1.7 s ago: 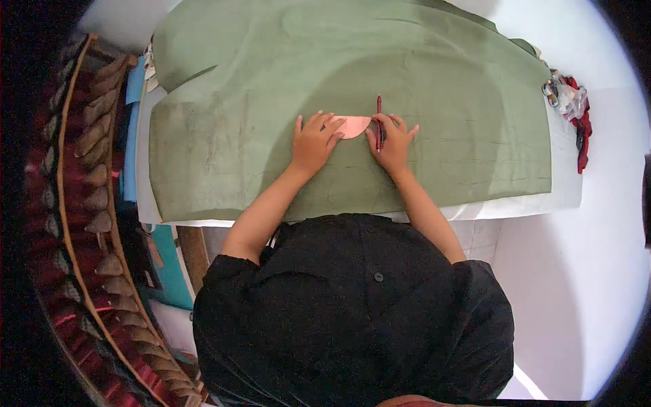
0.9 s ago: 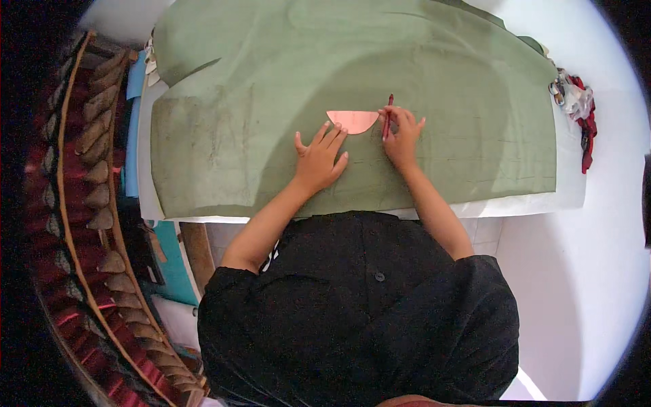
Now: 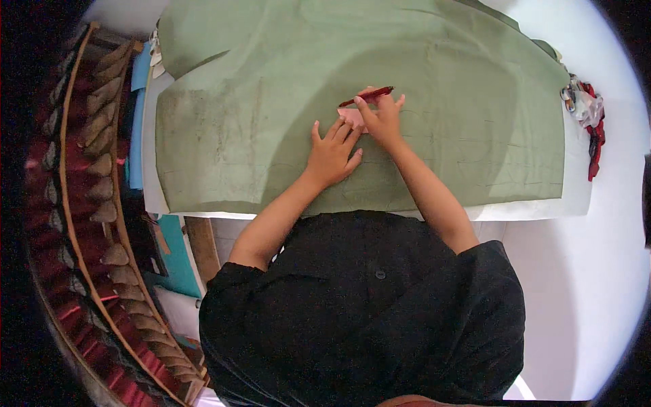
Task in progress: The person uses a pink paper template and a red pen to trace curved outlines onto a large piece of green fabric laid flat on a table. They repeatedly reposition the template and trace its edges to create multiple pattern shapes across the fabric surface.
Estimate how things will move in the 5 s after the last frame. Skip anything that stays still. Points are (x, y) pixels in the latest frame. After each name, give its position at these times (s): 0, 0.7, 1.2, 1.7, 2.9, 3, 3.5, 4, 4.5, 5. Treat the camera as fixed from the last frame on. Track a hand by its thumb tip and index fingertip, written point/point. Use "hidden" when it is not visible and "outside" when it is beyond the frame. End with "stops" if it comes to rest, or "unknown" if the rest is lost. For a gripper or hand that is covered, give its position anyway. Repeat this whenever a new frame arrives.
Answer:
red pen: (366, 97) (391, 98) (411, 106) (417, 110) (374, 142) (368, 143) (347, 134) (346, 133) (350, 134) (362, 144)
left hand: (358, 152)/(358, 125) (353, 142)/(359, 127) (352, 128)/(353, 128) (350, 119)/(358, 116) (351, 116)/(373, 112) (351, 113)/(377, 110) (357, 103)/(397, 84) (364, 105)/(402, 83) (370, 99)/(378, 90) (355, 108)/(364, 106)
right hand: (356, 101)/(359, 97) (379, 103)/(382, 99) (400, 109)/(403, 105) (407, 110)/(410, 108) (363, 143)/(366, 137) (359, 143)/(361, 136) (343, 131)/(343, 125) (344, 131)/(342, 125) (343, 131)/(345, 125) (353, 142)/(356, 137)

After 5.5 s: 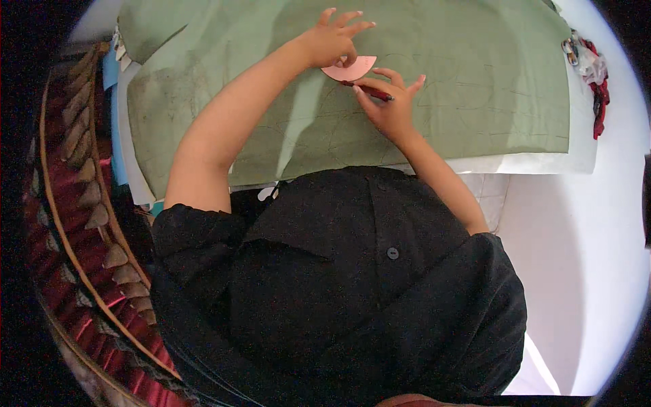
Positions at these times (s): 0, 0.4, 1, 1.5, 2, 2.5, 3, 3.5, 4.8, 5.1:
pink semicircular paper template: (350, 70) (350, 70) (350, 70) (350, 70) (350, 70) (350, 70) (351, 70) (338, 69) (301, 92) (303, 94)
red pen: (367, 91) (374, 87) (392, 73) (402, 55) (405, 45) (406, 38) (453, 49) (433, 59) (357, 69) (361, 68)
left hand: (334, 62)/(341, 63) (339, 67)/(341, 64) (335, 70)/(370, 61) (336, 69)/(368, 63) (337, 72)/(367, 64) (338, 72)/(369, 63) (337, 77)/(344, 56) (332, 76)/(324, 72) (300, 111)/(298, 93) (298, 105)/(298, 95)
right hand: (356, 92)/(356, 84) (360, 89)/(363, 82) (379, 75)/(387, 66) (389, 58)/(393, 55) (393, 46)/(398, 44) (395, 39)/(398, 37) (444, 44)/(445, 43) (424, 56)/(420, 49) (355, 76)/(351, 60) (358, 75)/(356, 58)

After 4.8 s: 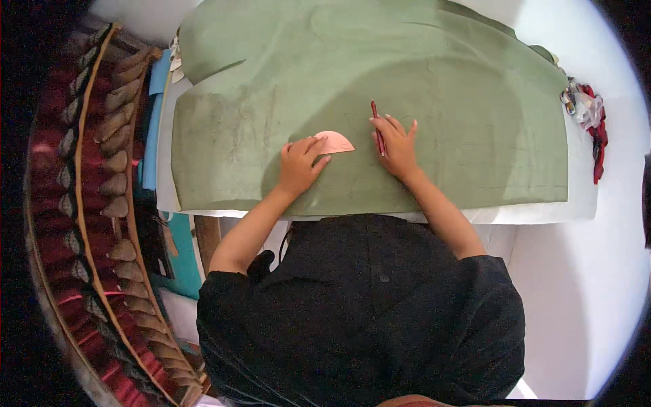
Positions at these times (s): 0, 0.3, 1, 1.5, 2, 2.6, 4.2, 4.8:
red pen: (378, 128) (382, 127) (381, 127) (383, 126) (378, 128) (382, 127) (366, 140) (366, 142)
left hand: (327, 159)/(327, 143) (326, 154)/(327, 145) (311, 135)/(316, 129) (325, 134)/(328, 123) (333, 154)/(333, 130) (338, 155)/(336, 132) (320, 157)/(319, 136) (322, 157)/(321, 135)
right hand: (376, 134)/(374, 119) (379, 133)/(378, 118) (380, 132)/(379, 118) (379, 131)/(380, 117) (373, 133)/(371, 118) (376, 132)/(376, 117) (360, 144)/(358, 135) (359, 147)/(358, 133)

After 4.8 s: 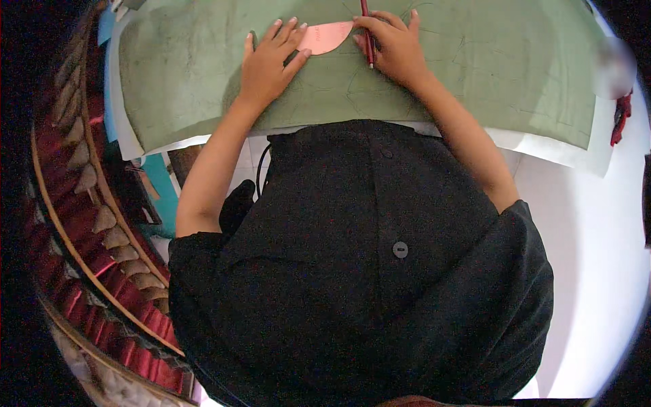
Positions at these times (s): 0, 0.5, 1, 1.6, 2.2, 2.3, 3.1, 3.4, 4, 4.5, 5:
red pen: (367, 32) (359, 29) (370, 28) (366, 29) (365, 29) (365, 29) (308, 6) (308, 9) (308, 9) (352, 3) (390, 6)
left hand: (307, 52)/(304, 26) (306, 49)/(306, 24) (305, 49)/(304, 23) (304, 49)/(304, 26) (318, 75)/(321, 50) (318, 75)/(321, 50) (321, 78)/(320, 51) (320, 75)/(320, 51) (318, 74)/(319, 51) (314, 70)/(320, 50) (300, 48)/(320, 45)
right hand: (357, 38)/(356, 21) (344, 38)/(347, 20) (353, 35)/(359, 20) (348, 38)/(354, 21) (346, 39)/(352, 21) (346, 38)/(352, 21) outside (299, 10)/(307, 6) (296, 11)/(305, 8) (342, 7)/outside (378, 8)/(386, 5)

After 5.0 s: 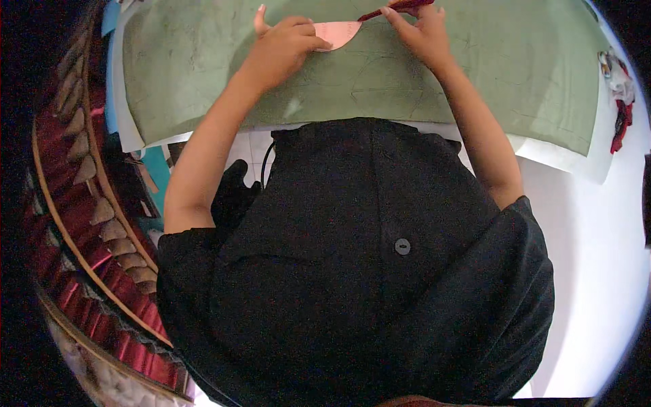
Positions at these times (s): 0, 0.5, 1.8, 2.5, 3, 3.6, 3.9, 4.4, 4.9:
red pen: (397, 7) (400, 9) (324, 72) (312, 49) (310, 51) (308, 51) (307, 53) (305, 49) (329, 56)
left hand: (306, 46)/(326, 44) (304, 39)/(324, 36) (307, 27)/outside unknown
right hand: (385, 9)/(393, 5) (389, 11)/(395, 7) (311, 78)/(313, 70) (304, 50)/(303, 47) (310, 48)/(301, 46) (306, 51)/(299, 49) (305, 53)/(298, 50) (305, 48)/(300, 48) (317, 58)/(317, 52)

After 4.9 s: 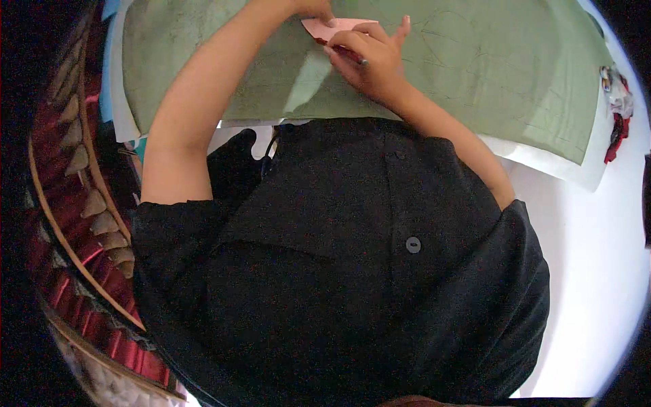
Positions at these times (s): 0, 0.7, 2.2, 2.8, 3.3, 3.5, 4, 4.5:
pink semicircular paper template: (339, 30) (339, 30) (340, 26) (355, 3) (358, 2) (359, 2) stops
red pen: (342, 51) (390, 45) (452, 20) (446, 24) (428, 25) stops
left hand: (328, 16)/outside (330, 22)/(344, 22) (315, 27)/(317, 8) (341, 14)/outside (346, 11)/outside (345, 13)/outside (346, 13)/outside (347, 12)/outside
right hand: (330, 52)/(331, 46) (371, 49)/(376, 41) (437, 8)/(431, 3) (433, 12)/(428, 7) (423, 16)/(423, 7) stops

